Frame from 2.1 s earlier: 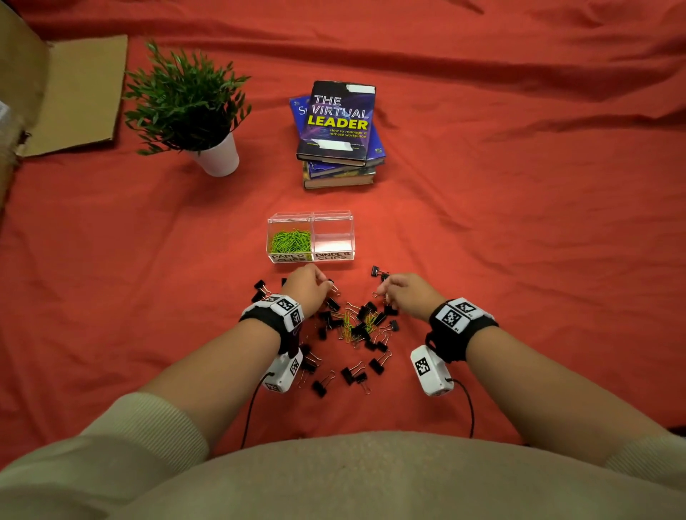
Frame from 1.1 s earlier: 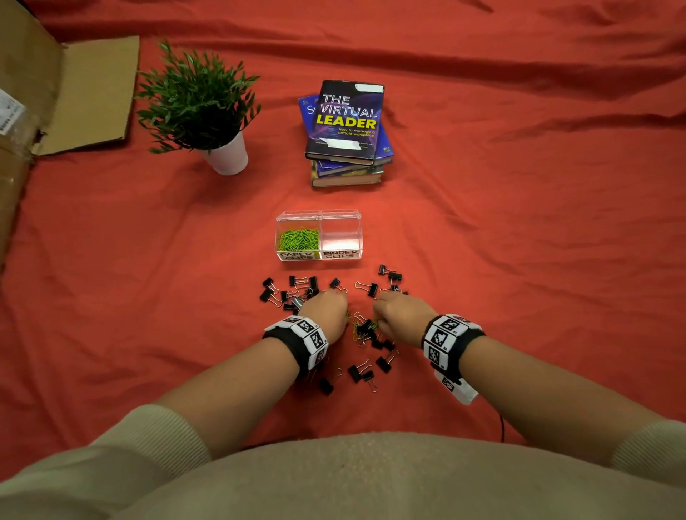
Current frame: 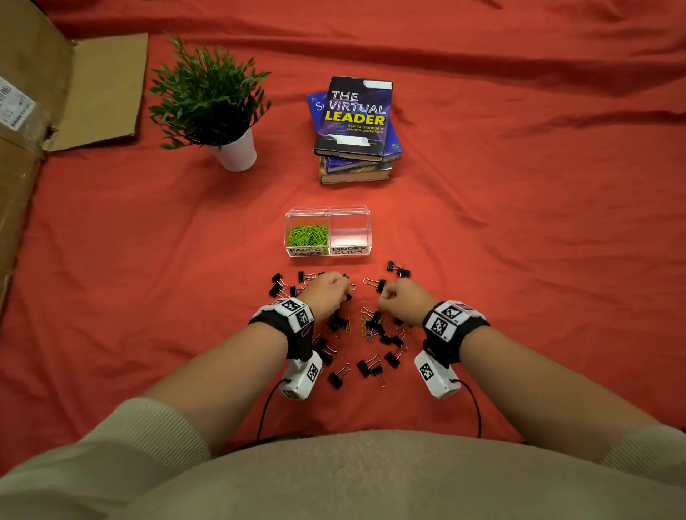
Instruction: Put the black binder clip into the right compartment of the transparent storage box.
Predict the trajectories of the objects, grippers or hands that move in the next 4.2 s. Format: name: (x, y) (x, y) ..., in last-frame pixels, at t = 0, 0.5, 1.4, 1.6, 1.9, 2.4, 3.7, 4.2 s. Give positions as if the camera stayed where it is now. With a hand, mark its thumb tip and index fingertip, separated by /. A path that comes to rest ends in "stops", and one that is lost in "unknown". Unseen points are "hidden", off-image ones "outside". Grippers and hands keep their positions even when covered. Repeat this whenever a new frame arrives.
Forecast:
bunch of green paper clips: hidden hidden (390, 300) (392, 305) hidden hidden (346, 258) hidden
left hand: (346, 281)/(349, 293) (345, 312)/(339, 308) (342, 316)/(338, 312) (343, 317)/(339, 310) (347, 300)/(342, 306) (354, 290)/(353, 301) (305, 237)/(317, 236) (277, 272)/(285, 266)
right hand: (382, 302)/(382, 310) (385, 315)/(378, 311) (395, 298)/(390, 302) (398, 302)/(389, 302) (376, 301)/(382, 312) (385, 320)/(384, 315) (348, 258)/(348, 266) (306, 236)/(299, 234)

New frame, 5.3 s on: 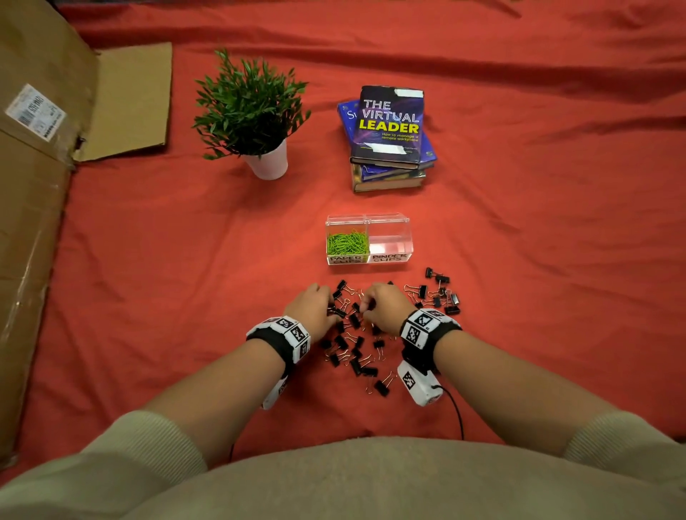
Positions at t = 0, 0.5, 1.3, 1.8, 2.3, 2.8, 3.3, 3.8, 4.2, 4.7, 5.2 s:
black binder clip: (370, 305) (394, 237) hidden hidden hidden hidden hidden hidden hidden hidden hidden
bunch of black binder clips: hidden hidden hidden hidden hidden (369, 315) (363, 315) (379, 270) (390, 241) hidden hidden
left hand: (340, 316)/(329, 301) (331, 313)/(332, 306) (334, 324)/(334, 314) (384, 242)/(379, 235) (375, 274)/(377, 268) (367, 320)/(370, 306) (368, 327)/(368, 314) (388, 283)/(388, 273) (387, 245)/(392, 237) (384, 318)/(380, 307) (352, 297)/(354, 282)
right hand: (371, 311)/(366, 314) (393, 229)/(388, 226) (385, 304)/(382, 299) (403, 263)/(404, 261) (393, 234)/(391, 233) (390, 333)/(388, 313) (397, 321)/(394, 317) (397, 237)/(394, 231) (418, 288)/(424, 262) (415, 298)/(414, 292) (413, 304)/(413, 300)

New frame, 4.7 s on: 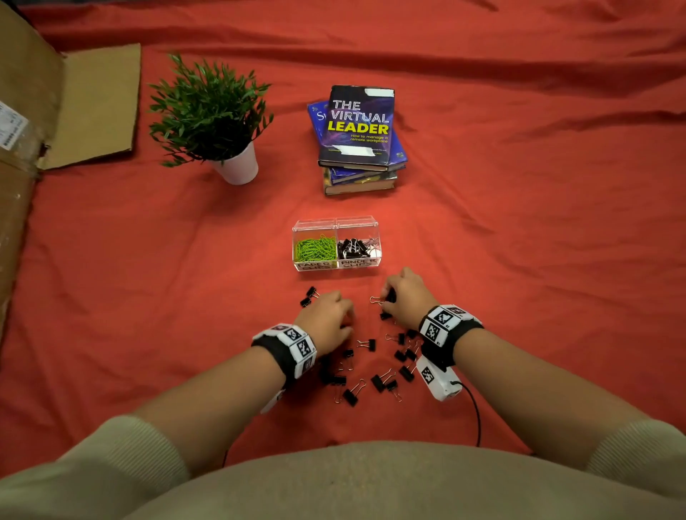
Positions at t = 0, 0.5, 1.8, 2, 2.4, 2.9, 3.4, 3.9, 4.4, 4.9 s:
black binder clip: hidden hidden (312, 306) (313, 305) (344, 275) (359, 245) hidden hidden hidden hidden
left hand: (352, 326)/(350, 314) (320, 304)/(323, 289) (305, 306)/(307, 300) (308, 308)/(309, 301) (347, 281)/(347, 276) (355, 248)/(358, 239) (332, 337)/(327, 314) (331, 338)/(323, 316) (316, 334)/(318, 318) (315, 331)/(318, 324)
right hand: (386, 304)/(385, 298) (383, 311)/(383, 306) (395, 302)/(378, 283) (386, 311)/(378, 297) (381, 320)/(377, 308) (382, 260)/(378, 261) (381, 275)/(383, 262) (388, 340)/(397, 320) (380, 309)/(380, 303) (354, 240)/(354, 232)

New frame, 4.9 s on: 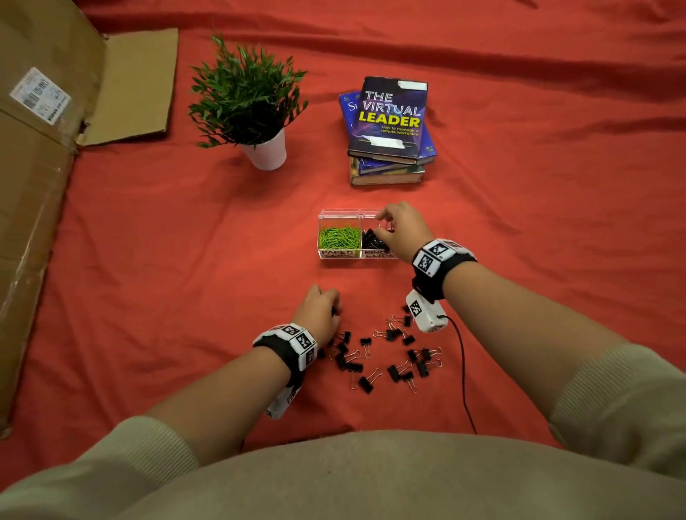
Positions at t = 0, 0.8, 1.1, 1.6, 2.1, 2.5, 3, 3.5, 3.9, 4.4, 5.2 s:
black binder clip: hidden (394, 327) (406, 308) (389, 235) hidden hidden hidden hidden hidden hidden hidden
left hand: (335, 317)/(338, 310) (326, 307)/(340, 302) (367, 256)/(379, 249) (370, 244)/(378, 240) (355, 352)/(357, 323) (354, 360)/(353, 331) (351, 348)/(349, 329) (341, 350)/(341, 324) (336, 338)/(338, 326) (339, 303)/(343, 296) (371, 233)/(374, 228)
right hand: (378, 230)/(379, 222) (395, 332)/(389, 325) (401, 316)/(398, 314) (394, 237)/(395, 234) (399, 343)/(385, 313) (399, 345)/(389, 328) (396, 316)/(393, 314) (377, 260)/(372, 245) (363, 355)/(353, 343) (388, 339)/(381, 336) (408, 233)/(401, 229)

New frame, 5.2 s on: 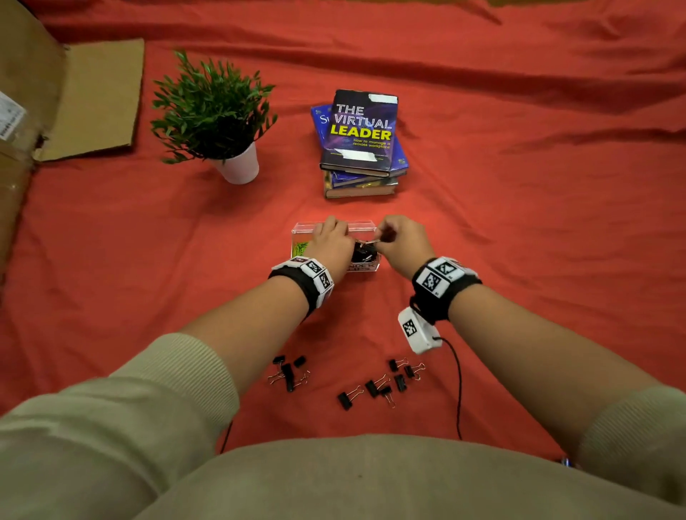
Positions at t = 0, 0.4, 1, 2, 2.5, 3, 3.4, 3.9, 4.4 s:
bunch of black binder clips: (402, 373) (402, 373) (398, 371) (358, 248) hidden hidden hidden hidden hidden
bunch of black binder clips: (289, 372) (289, 372) (299, 366) (311, 351) (306, 352) (291, 348) (283, 363) (288, 364) (293, 345)
left hand: (346, 247)/(349, 242) (321, 286)/(325, 278) (299, 387)/(298, 352) (305, 348)/(307, 338) (305, 358)/(311, 338) (293, 348)/(294, 344) (283, 370)/(293, 349) (291, 368)/(290, 356) (301, 354)/(303, 343)
right hand: (382, 247)/(375, 243) (364, 260)/(358, 250) (404, 380)/(389, 366) (365, 251)/(365, 245) (327, 322)/(321, 311) (324, 351)/(316, 342) (313, 374)/(299, 366) (307, 381)/(304, 364) (363, 266)/(363, 265)

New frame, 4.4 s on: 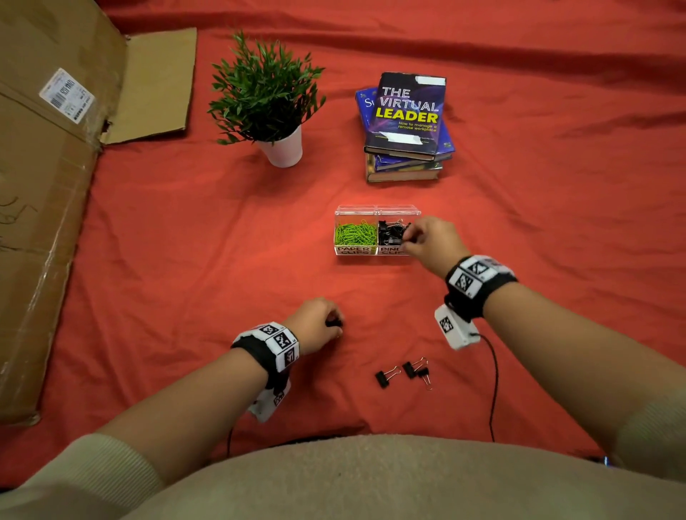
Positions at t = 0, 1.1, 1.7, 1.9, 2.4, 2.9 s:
black binder clip: (382, 378) (382, 378) (383, 378) (380, 361) (383, 250) hidden
pair of black binder clips: (415, 371) (415, 371) (414, 370) (416, 368) (416, 372) (428, 227)
bunch of black binder clips: (333, 322) (397, 234) hidden hidden hidden hidden
left hand: (340, 331)/(342, 322) (391, 245)/(395, 224) (387, 386)/(384, 364) (385, 367)/(381, 350) (389, 257)/(388, 248) (398, 234)/(395, 224)
right hand: (405, 249)/(404, 247) (410, 240)/(409, 236) (421, 377)/(412, 359) (423, 372)/(412, 360) (417, 378)/(411, 365) (426, 242)/(432, 229)

